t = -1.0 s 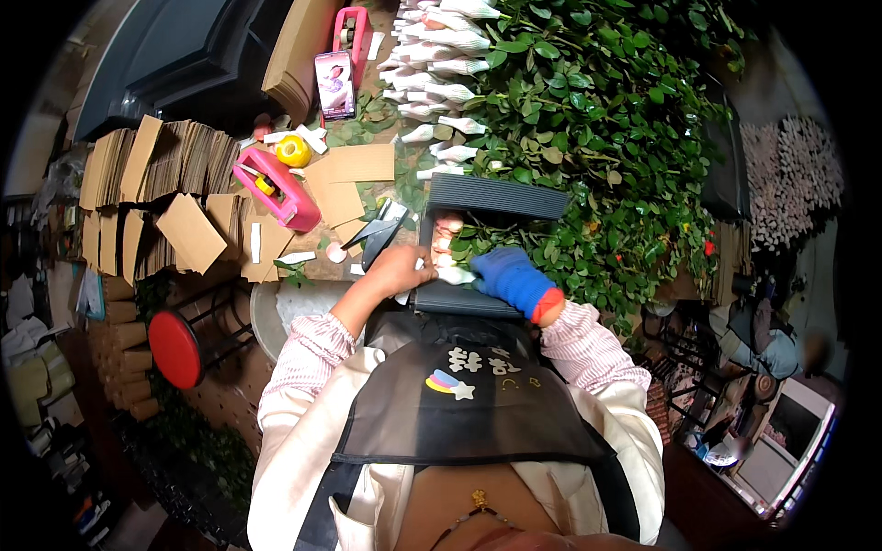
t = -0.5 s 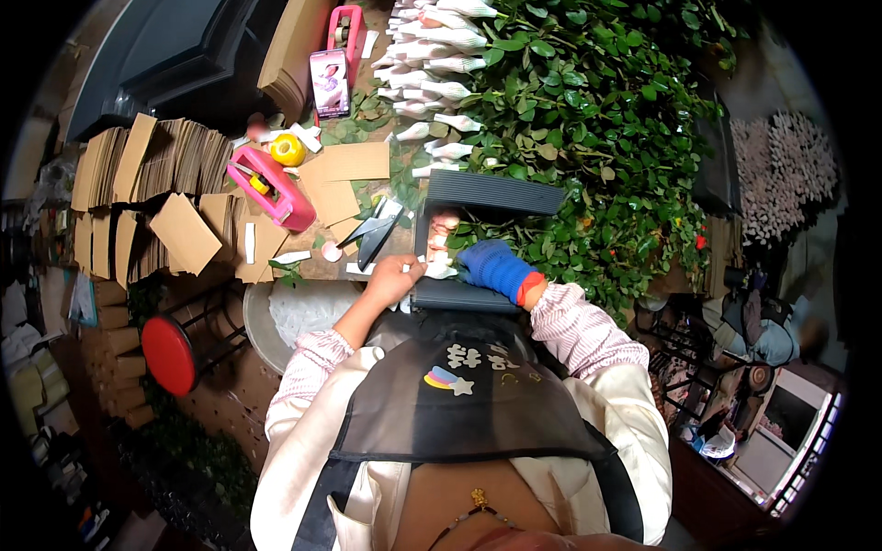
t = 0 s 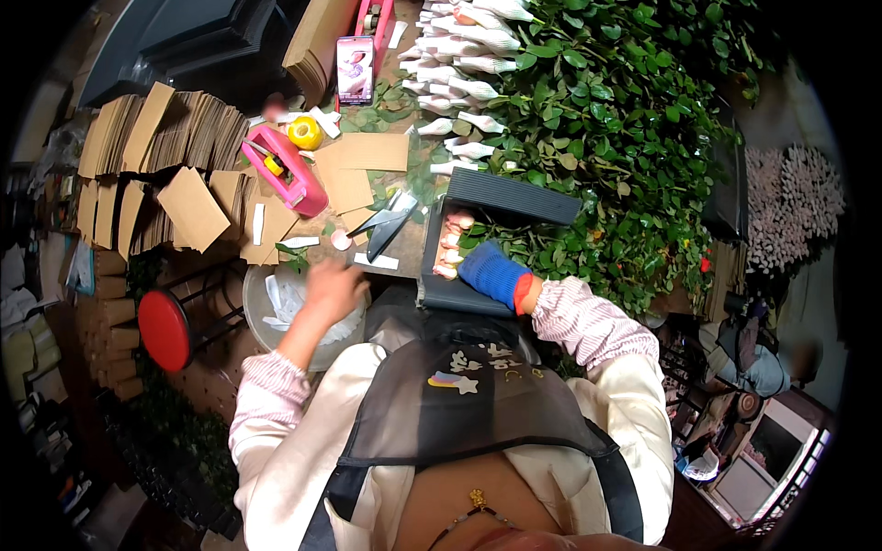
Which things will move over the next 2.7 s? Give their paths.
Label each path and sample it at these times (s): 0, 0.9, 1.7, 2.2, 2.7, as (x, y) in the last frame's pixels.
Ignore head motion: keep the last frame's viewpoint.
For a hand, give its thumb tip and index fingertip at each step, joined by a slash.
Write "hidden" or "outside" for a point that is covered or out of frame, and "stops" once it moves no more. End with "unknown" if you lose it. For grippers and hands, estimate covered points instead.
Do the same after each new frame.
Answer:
left hand: (366, 288)/(358, 277) (451, 266)/(442, 225) (454, 250)/(445, 231) (453, 243)/(441, 218) (452, 237)/(439, 223)
right hand: (462, 271)/(460, 266) (458, 266)/(458, 254) (474, 241)/(483, 233) (462, 238)/(473, 231) (474, 241)/(471, 227)

